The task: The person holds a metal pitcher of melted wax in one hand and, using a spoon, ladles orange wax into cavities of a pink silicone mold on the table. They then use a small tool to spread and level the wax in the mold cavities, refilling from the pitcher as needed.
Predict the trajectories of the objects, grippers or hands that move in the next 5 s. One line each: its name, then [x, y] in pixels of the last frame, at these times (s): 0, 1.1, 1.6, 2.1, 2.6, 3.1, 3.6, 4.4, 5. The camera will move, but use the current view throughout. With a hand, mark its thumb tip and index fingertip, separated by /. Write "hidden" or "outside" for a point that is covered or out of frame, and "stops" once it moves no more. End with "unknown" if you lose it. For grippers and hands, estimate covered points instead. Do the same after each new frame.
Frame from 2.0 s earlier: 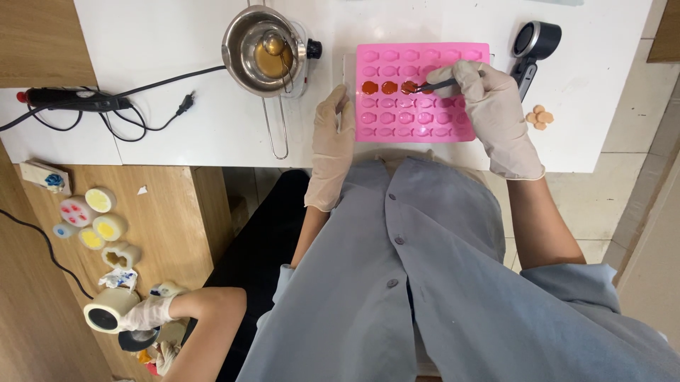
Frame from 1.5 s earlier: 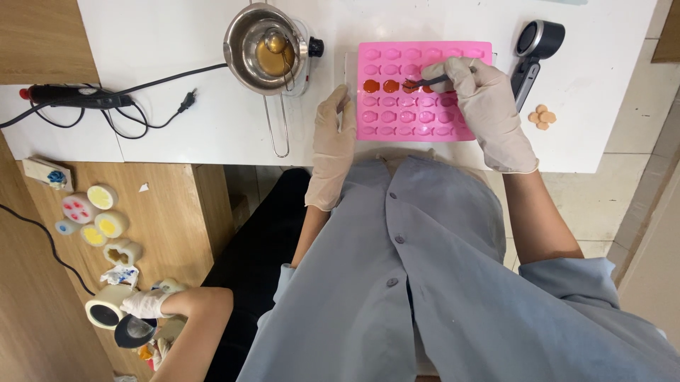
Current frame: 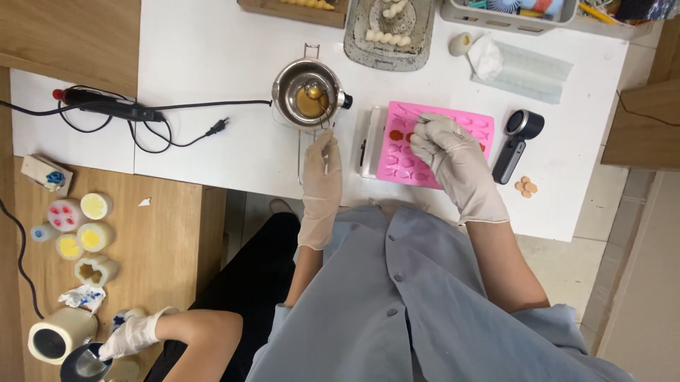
curved metal tweezers: [423, 119] [354, 60] [359, 61] [375, 55] [362, 80] [371, 77] [386, 89] [346, 68] [345, 70]
left hand: [334, 148]/[329, 132] [311, 136]/[329, 135] [313, 137]/[328, 135] [308, 136]/[324, 134] [312, 138]/[327, 139] [311, 135]/[327, 140] [295, 148]/[290, 144] [308, 194]/[290, 189] [318, 150]/[293, 131]
right hand: [435, 127]/[425, 118] [348, 58]/[356, 58] [355, 59]/[362, 57] [365, 45]/[371, 48] [355, 84]/[355, 75] [370, 86]/[370, 71] [386, 95]/[381, 87] [349, 71]/[344, 67] [343, 68]/[344, 66]

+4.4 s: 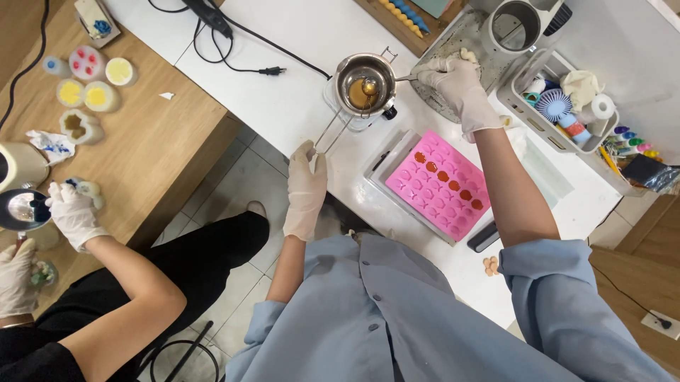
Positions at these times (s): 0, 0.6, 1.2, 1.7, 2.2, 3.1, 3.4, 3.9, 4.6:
curved metal tweezers: [419, 75] [411, 81] [412, 80] [423, 75] [418, 68] [405, 75] [405, 74] [402, 83] [393, 70]
left hand: [321, 156]/[308, 142] [347, 130]/[338, 100] stops
right hand: [420, 78]/[417, 74] [411, 78]/[412, 77] [415, 74]/[417, 75] [420, 77]/[420, 73] [422, 65]/[424, 59] [401, 67]/[406, 67] [402, 67]/[409, 66] [399, 75]/[405, 78] [388, 64]/[397, 67]

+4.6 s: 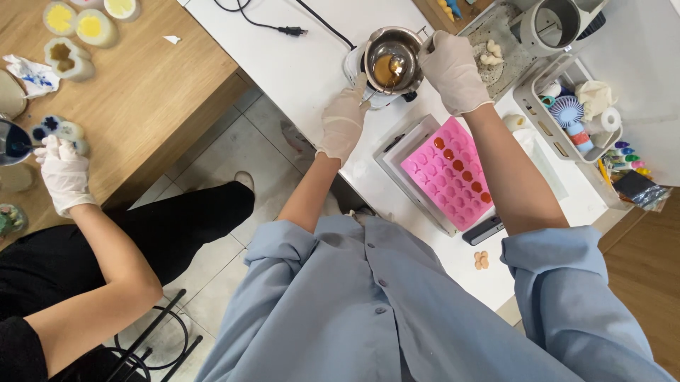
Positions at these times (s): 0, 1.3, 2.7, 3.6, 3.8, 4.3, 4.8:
curved metal tweezers: [427, 50] [431, 73] [431, 99] [434, 110] [435, 116] [492, 184] [563, 272]
steel melting pot with wire handle: [394, 60] [395, 57] [404, 75] [407, 90] stops
left hand: [366, 104]/[362, 74] [371, 102]/[364, 73] [372, 108]/[376, 77] [370, 114]/[382, 84] [369, 115]/[379, 86] [370, 123]/[376, 84] [403, 147]/[405, 105]
right hand: [423, 42]/[431, 47] [437, 58]/[435, 69] [429, 106]/[431, 105] [431, 114]/[436, 114] [435, 121]/[436, 116] [502, 197]/[502, 189] [569, 285]/[560, 285]

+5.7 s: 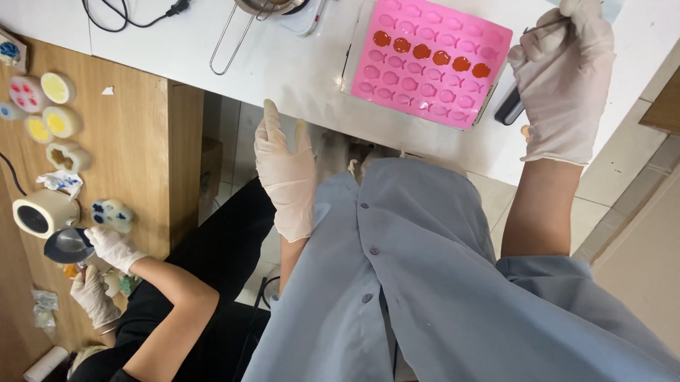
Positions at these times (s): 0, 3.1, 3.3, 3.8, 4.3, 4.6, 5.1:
curved metal tweezers: [547, 25] hidden outside outside outside outside outside
steel melting pot with wire handle: [271, 3] [271, 3] [271, 3] [271, 3] [271, 3] [271, 3] outside
left hand: [302, 125]/[264, 100] [313, 130]/[289, 117] [313, 132]/[290, 118] [311, 125]/[290, 108] [221, 49]/[160, 15] [248, 32]/outside [258, 37]/[229, 1]

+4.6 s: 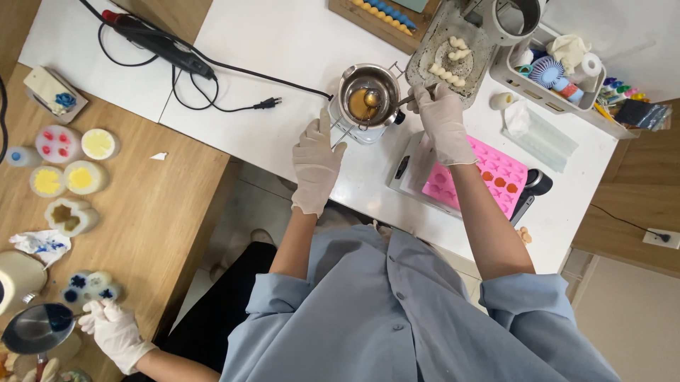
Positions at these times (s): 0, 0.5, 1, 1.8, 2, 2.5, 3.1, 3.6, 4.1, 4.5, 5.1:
curved metal tweezers: [412, 98] [434, 101] [491, 155] outside [678, 214] [646, 195] [615, 177] [536, 141] [524, 166] [515, 176] [500, 181]
steel melting pot with wire handle: [369, 95] [374, 98] [393, 110] stops
left hand: [343, 146]/[322, 110] [344, 150]/[331, 120] [365, 141]/[356, 112] [465, 190]/[458, 167] [472, 190]/[461, 176] [465, 215]/[459, 197] [450, 173]/[445, 155] [457, 144]/[466, 139] [444, 168]/[451, 153] [422, 172]/[436, 165] [418, 178]/[428, 169]
right hand: [418, 86]/[415, 95] [442, 89]/[438, 99] [518, 145]/[511, 154] outside outside [668, 195]/[649, 196] [637, 176]/[619, 174] [537, 134]/[528, 139] [533, 155]/[517, 161] [511, 168]/[496, 171] [507, 173]/[492, 174]

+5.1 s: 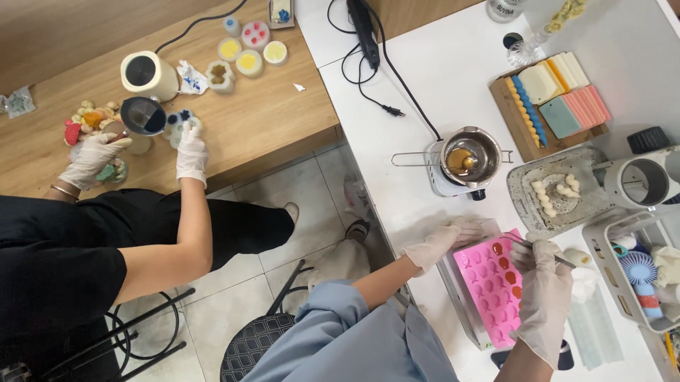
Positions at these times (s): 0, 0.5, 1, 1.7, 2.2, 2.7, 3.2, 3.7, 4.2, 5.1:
curved metal tweezers: [533, 248] [541, 248] [548, 258] [656, 344] outside outside outside outside outside outside
left hand: [463, 221]/[478, 223] [464, 215]/[481, 229] [461, 211]/[480, 225] [457, 175]/[475, 187] [456, 191]/[473, 201] [458, 201]/[473, 208] [347, 239]/[352, 238] [349, 271]/[349, 270] [354, 264]/[353, 267] [370, 253]/[370, 258]
right hand: [544, 242]/[530, 240] [546, 241]/[530, 238] [552, 251]/[536, 247] outside/[646, 326] outside/[679, 381] outside/[643, 378] outside outside outside outside

